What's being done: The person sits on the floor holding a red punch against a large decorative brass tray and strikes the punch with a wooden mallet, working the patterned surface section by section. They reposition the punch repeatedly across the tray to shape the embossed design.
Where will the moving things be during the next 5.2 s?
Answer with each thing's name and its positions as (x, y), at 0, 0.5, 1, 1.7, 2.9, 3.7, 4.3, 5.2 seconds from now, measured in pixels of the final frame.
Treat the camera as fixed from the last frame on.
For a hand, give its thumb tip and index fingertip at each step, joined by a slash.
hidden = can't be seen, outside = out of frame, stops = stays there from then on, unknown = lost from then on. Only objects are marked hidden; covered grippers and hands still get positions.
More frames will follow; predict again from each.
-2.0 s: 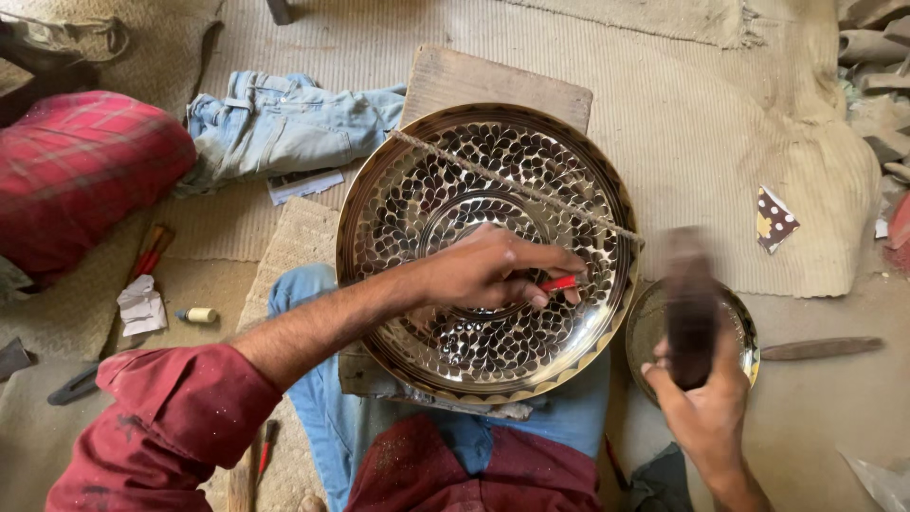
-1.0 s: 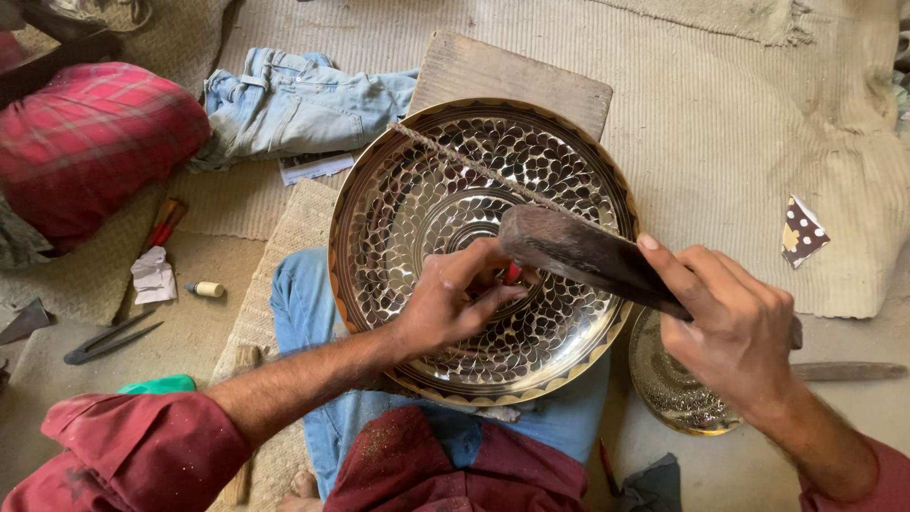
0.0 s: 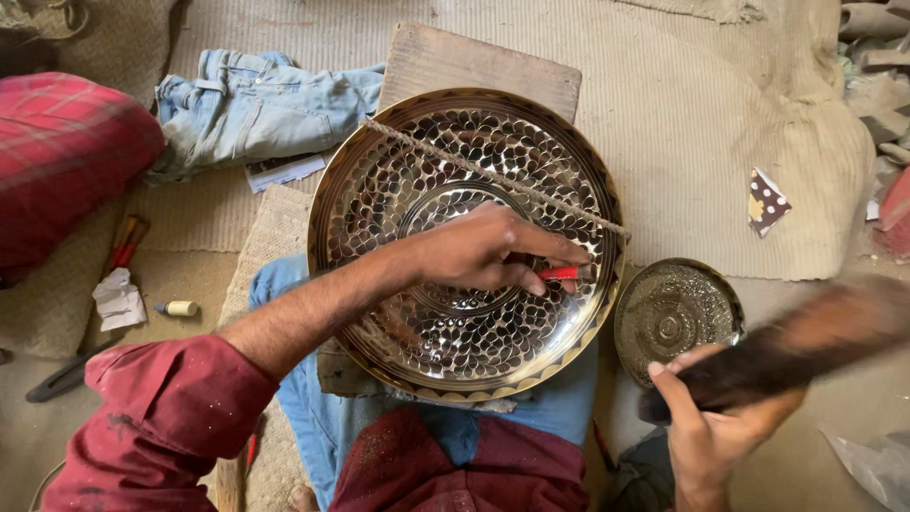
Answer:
red metal punch: (562, 274) (568, 275) (570, 274) (578, 272) (567, 257) (578, 261) (599, 264) (578, 226)
dark wooden mallet: (779, 356) (694, 301) (640, 293) (715, 287) (670, 264) (740, 259) (753, 267) (680, 343)
left hand: (546, 295)/(592, 262) (554, 296)/(604, 260) (557, 297)/(604, 261) (564, 295)/(615, 257) (554, 285)/(599, 244) (564, 288)/(608, 244) (587, 290)/(630, 245) (571, 254)/(598, 200)
right hand: (656, 365)/(772, 340) (639, 356)/(701, 288) (675, 346)/(684, 285) (661, 349)/(699, 289) (671, 326)/(718, 260) (672, 332)/(738, 255) (704, 337)/(788, 253) (609, 354)/(694, 321)

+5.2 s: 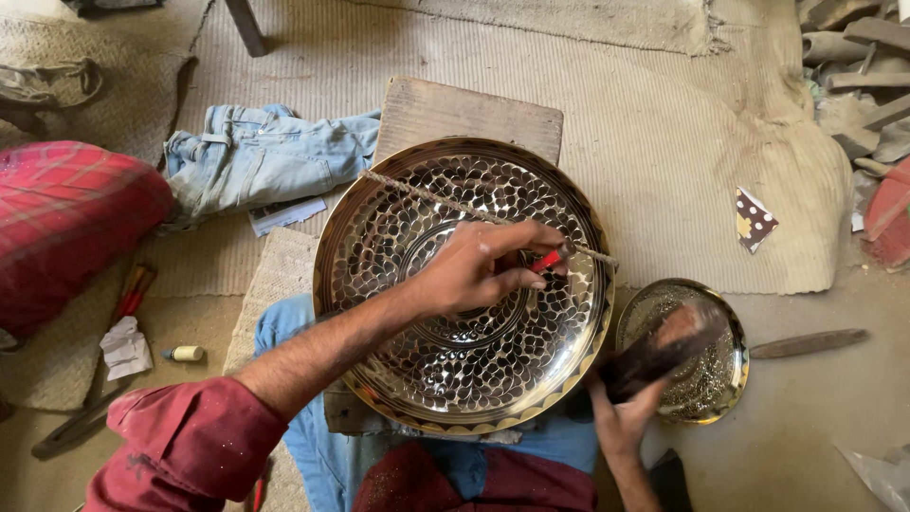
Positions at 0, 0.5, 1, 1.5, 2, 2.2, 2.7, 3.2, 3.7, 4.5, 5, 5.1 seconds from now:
red metal punch: (547, 260) (541, 263) (539, 263) (539, 261) (538, 260) (539, 259) (536, 252) (457, 310) (426, 320) (441, 333) (428, 331) (437, 335)
dark wooden mallet: (654, 358) (784, 284) (601, 260) (662, 229) (610, 254) (610, 253) (606, 252) (644, 381) (661, 341) (654, 240) (542, 306) (549, 300)
left hand: (543, 283)/(562, 239) (536, 289)/(554, 243) (534, 287)/(554, 241) (534, 286)/(553, 244) (534, 281)/(555, 241) (536, 281)/(557, 239) (539, 271)/(551, 233) (457, 339)/(470, 295) (437, 338)/(424, 297) (445, 349)/(443, 312) (442, 346)/(434, 314) (446, 351)/(436, 319)
right hand: (592, 372)/(665, 338) (664, 321)/(726, 297) (648, 310)/(672, 233) (647, 304)/(685, 217) (656, 300)/(667, 216) (659, 303)/(667, 219) (652, 302)/(663, 239) (571, 395)/(597, 388) (603, 404)/(633, 383) (598, 340)/(636, 264) (606, 350)/(553, 272) (616, 338)/(562, 267)

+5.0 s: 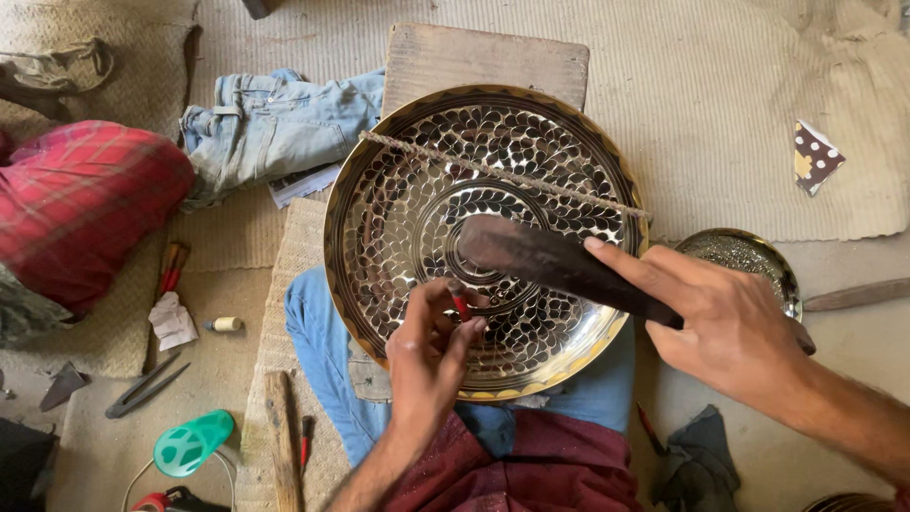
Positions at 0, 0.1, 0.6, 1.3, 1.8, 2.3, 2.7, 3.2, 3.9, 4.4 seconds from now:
red metal punch: (461, 304) (470, 308) (475, 308) (475, 305) (480, 304) (482, 303) (483, 302) (501, 280) (534, 349) (531, 351)
dark wooden mallet: (583, 274) (590, 267) (663, 185) (581, 276) (582, 274) (595, 263) (598, 263) (734, 388) (754, 487) (606, 389)
left hand: (476, 319)/(466, 287) (480, 324)/(468, 292) (480, 315)/(477, 290) (477, 318)/(475, 284) (478, 314)/(479, 281) (483, 313)/(481, 275) (482, 312)/(487, 274) (500, 298)/(516, 259) (516, 356)/(567, 348) (513, 363)/(567, 349)
right hand: (656, 319)/(595, 237) (667, 306)/(604, 232) (676, 282)/(722, 174) (668, 304)/(587, 239) (665, 312)/(614, 227) (671, 308)/(614, 234) (681, 314)/(614, 233) (635, 382)/(662, 376) (641, 442)/(720, 446) (621, 433)/(643, 410)

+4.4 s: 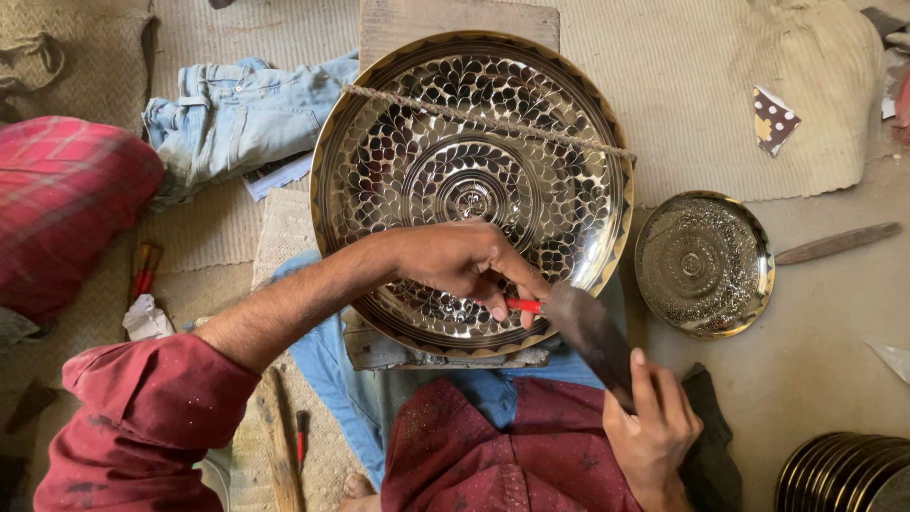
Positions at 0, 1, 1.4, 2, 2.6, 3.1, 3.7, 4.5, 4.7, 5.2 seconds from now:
red metal punch: (523, 306) (522, 309) (523, 309) (522, 299) (502, 335) (504, 338) (508, 328) stops
dark wooden mallet: (597, 343) (597, 332) (599, 333) (606, 324) (712, 383) (617, 368) (612, 345) (644, 333) (642, 330) (617, 340)
left hand: (506, 319)/(558, 300) (507, 320)/(556, 308) (509, 315)/(557, 308) (509, 304)/(559, 291) (490, 348)/(538, 332) (488, 353)/(535, 338) (488, 337)/(537, 318) stops
right hand: (615, 385)/(635, 354) (632, 372)/(637, 334) (630, 372)/(634, 336) (623, 369)/(643, 338) (621, 394)/(678, 381) (609, 395)/(639, 365) (613, 388)/(643, 349) (616, 382)/(644, 344) (615, 379)/(645, 335) (618, 383)/(650, 333)

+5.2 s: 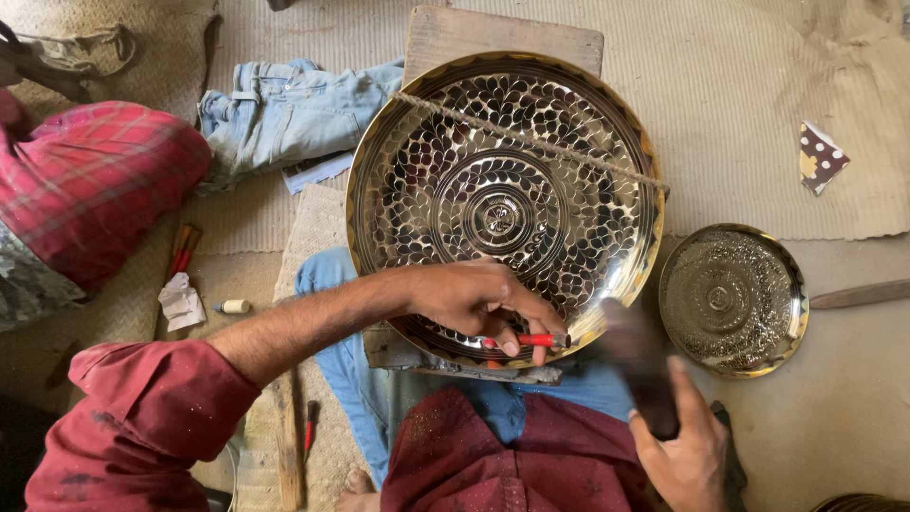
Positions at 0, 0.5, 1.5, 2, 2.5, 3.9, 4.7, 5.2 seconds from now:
red metal punch: (535, 340) (541, 303) (533, 313) (534, 315) (534, 315) (533, 305) stops
dark wooden mallet: (640, 370) (671, 371) (701, 349) (684, 328) (643, 333) (783, 379) (685, 286) (625, 312)
left hand: (517, 351)/(566, 338) (528, 318)/(576, 295) (516, 329)/(564, 298) (514, 323)/(563, 297) (515, 330)/(559, 302) (519, 322)/(555, 289) (525, 321)/(553, 278) (517, 313)/(555, 279)
right hand: (637, 414)/(676, 367) (621, 406)/(660, 380) (633, 401)/(678, 367) (634, 392)/(671, 342) (640, 393)/(679, 321) (695, 361)/(837, 353) (648, 365)/(685, 283) (659, 354)/(667, 292)

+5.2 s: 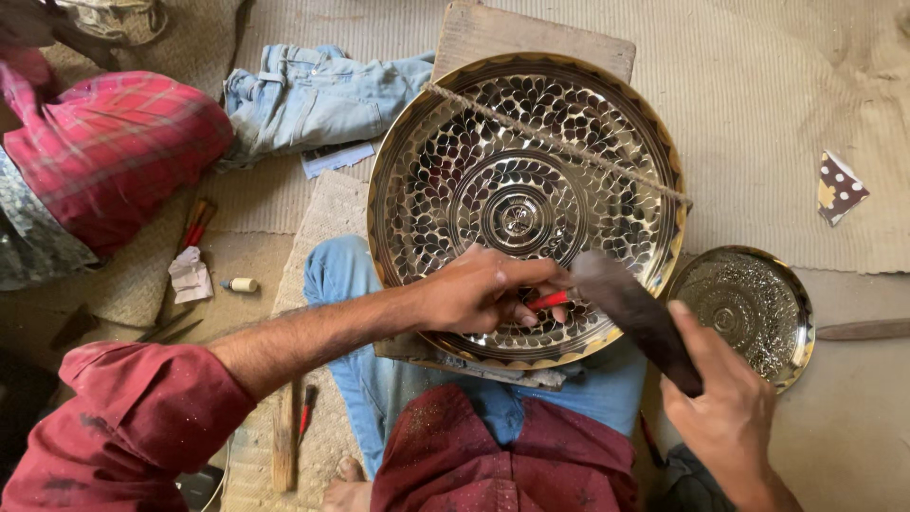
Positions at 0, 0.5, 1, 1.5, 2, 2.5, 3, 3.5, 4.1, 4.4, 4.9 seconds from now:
red metal punch: (549, 300) (550, 302) (537, 281) (538, 276) (542, 276) (543, 279) (545, 280) (543, 266) (550, 357) stops
dark wooden mallet: (637, 321) (702, 309) (710, 300) (680, 279) (649, 286) (680, 280) (659, 293) (738, 401) (774, 451) (761, 455) (649, 387)
left hand: (530, 313)/(573, 282) (533, 317)/(576, 285) (525, 295)/(552, 262) (530, 292)/(547, 266) (531, 286)/(555, 261) (532, 290)/(558, 261) (534, 297)/(560, 260) (534, 292)/(557, 252) (531, 374)/(591, 350) (529, 376)/(589, 356) (529, 375)/(591, 358)
right hand: (667, 367)/(683, 305) (660, 375)/(704, 299) (692, 347)/(766, 297) (675, 335)/(695, 271) (672, 345)/(699, 262) (672, 347)/(717, 264) (671, 350)/(701, 268) (643, 386)/(727, 358) (670, 456)/(746, 446) (665, 439)/(686, 443) (655, 429)/(692, 390)

